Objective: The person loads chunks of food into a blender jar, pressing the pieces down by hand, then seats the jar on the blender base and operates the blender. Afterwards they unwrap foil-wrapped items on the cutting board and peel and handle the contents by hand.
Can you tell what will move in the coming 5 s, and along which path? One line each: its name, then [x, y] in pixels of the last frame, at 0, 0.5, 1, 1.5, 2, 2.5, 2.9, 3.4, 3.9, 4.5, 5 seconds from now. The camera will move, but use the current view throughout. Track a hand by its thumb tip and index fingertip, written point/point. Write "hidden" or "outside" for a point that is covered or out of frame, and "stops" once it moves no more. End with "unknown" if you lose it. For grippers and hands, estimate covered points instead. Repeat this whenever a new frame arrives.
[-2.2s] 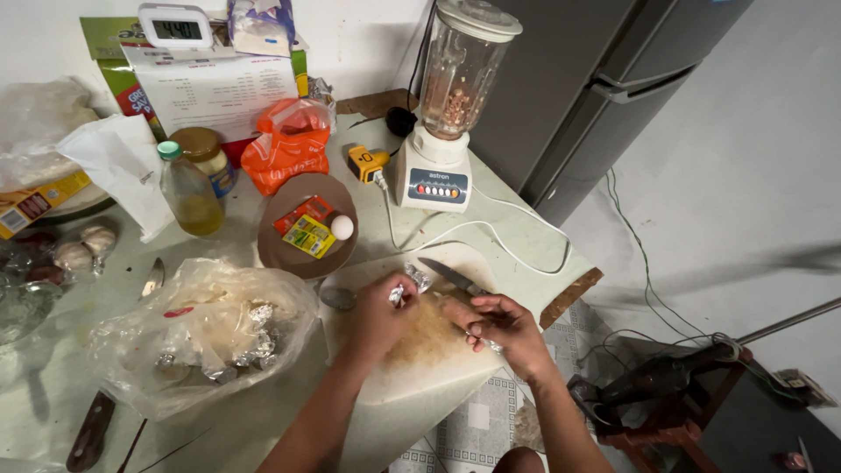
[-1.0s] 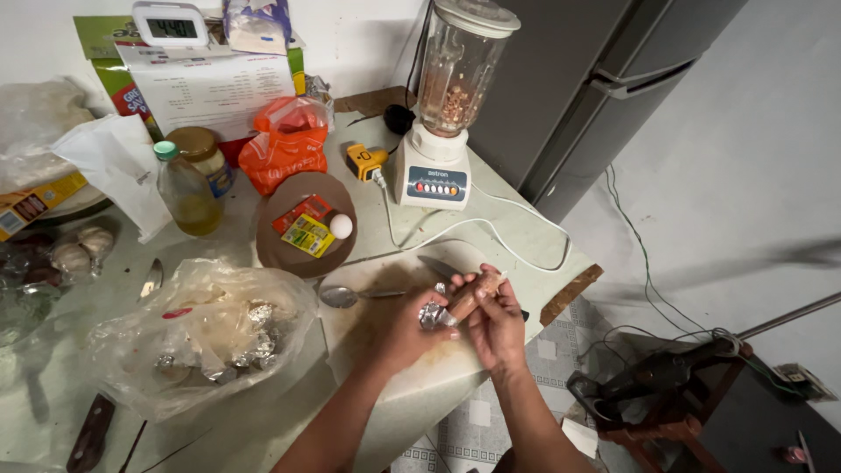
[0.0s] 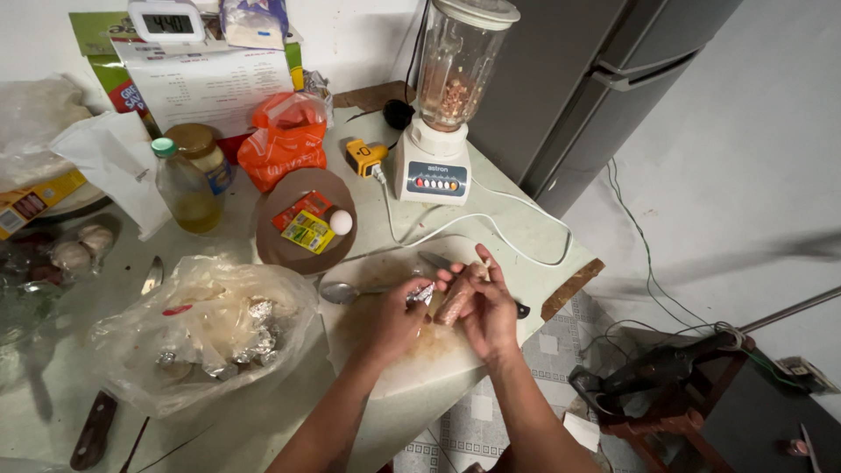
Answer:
sausage in clear plastic wrap: [459, 294] [446, 292] [422, 332] [422, 332] [422, 332] [422, 332] [430, 328] [446, 315] [447, 314] [461, 310] [464, 308]
crumpled aluminum foil wrapper: [420, 294] [414, 284] [410, 307] [400, 294] [234, 308] [255, 312] [271, 304] stops
left hand: [428, 303]/[432, 287] [413, 302]/[416, 262] [407, 291]/[417, 288] [399, 296]/[404, 264] [222, 323]/[210, 286] [265, 320]/[252, 285] [427, 335]/[427, 319] [404, 311]/[409, 302] [430, 327]/[437, 300] [441, 312]/[436, 308] [444, 316]/[440, 307]
right hand: [476, 279]/[478, 248] [453, 283]/[460, 251] [436, 302]/[432, 272] [408, 306]/[401, 281] [268, 325]/[246, 302] [288, 320]/[270, 302] [449, 315]/[429, 292] [455, 333]/[457, 304] [481, 325]/[477, 318] [484, 300]/[482, 287] [459, 313]/[464, 283]

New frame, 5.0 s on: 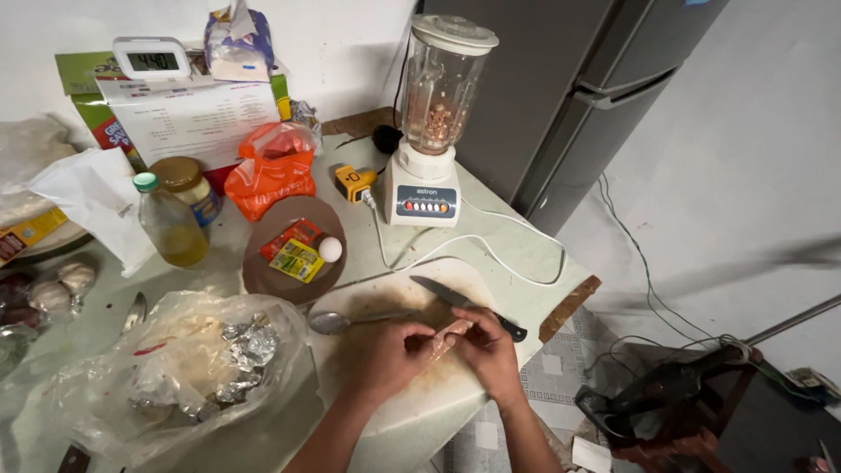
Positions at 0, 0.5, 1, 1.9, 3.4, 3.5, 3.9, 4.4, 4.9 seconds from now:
sausage in clear plastic wrap: [449, 336] [440, 344] [433, 349] [445, 349] [453, 340] [455, 337] [456, 336] [453, 335] [449, 341]
left hand: [433, 346]/[429, 336] [436, 350]/[434, 352] [437, 350]/[437, 349] [445, 343]/[444, 336] [444, 351]/[442, 350] [444, 349]/[438, 344] [443, 347]/[439, 341] [443, 342]/[439, 334] [445, 351]/[443, 343]
right hand: [449, 341]/[452, 311] [448, 343]/[441, 325] [444, 348]/[449, 341] [454, 334]/[455, 327] [450, 352]/[469, 281] [450, 349]/[472, 278] [451, 351]/[468, 280] [452, 348]/[470, 279] [446, 350]/[463, 287]

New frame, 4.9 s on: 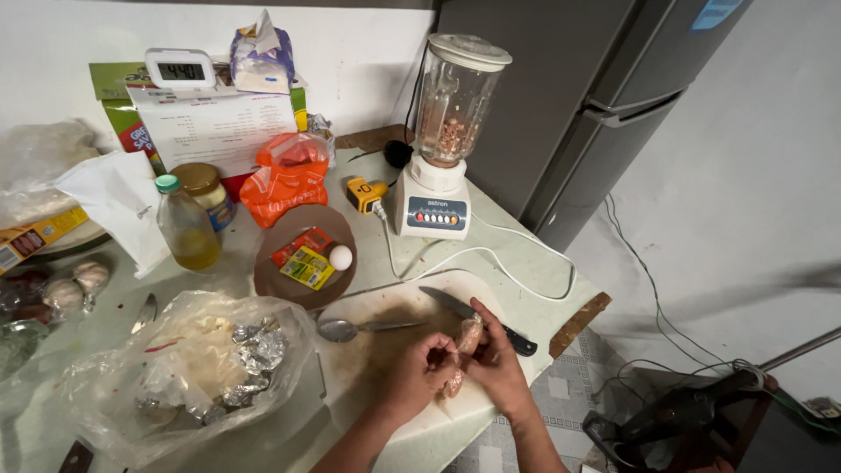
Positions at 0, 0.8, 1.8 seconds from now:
right hand: [456, 365]/[474, 302] [466, 350]/[474, 338] [464, 351]/[465, 352]

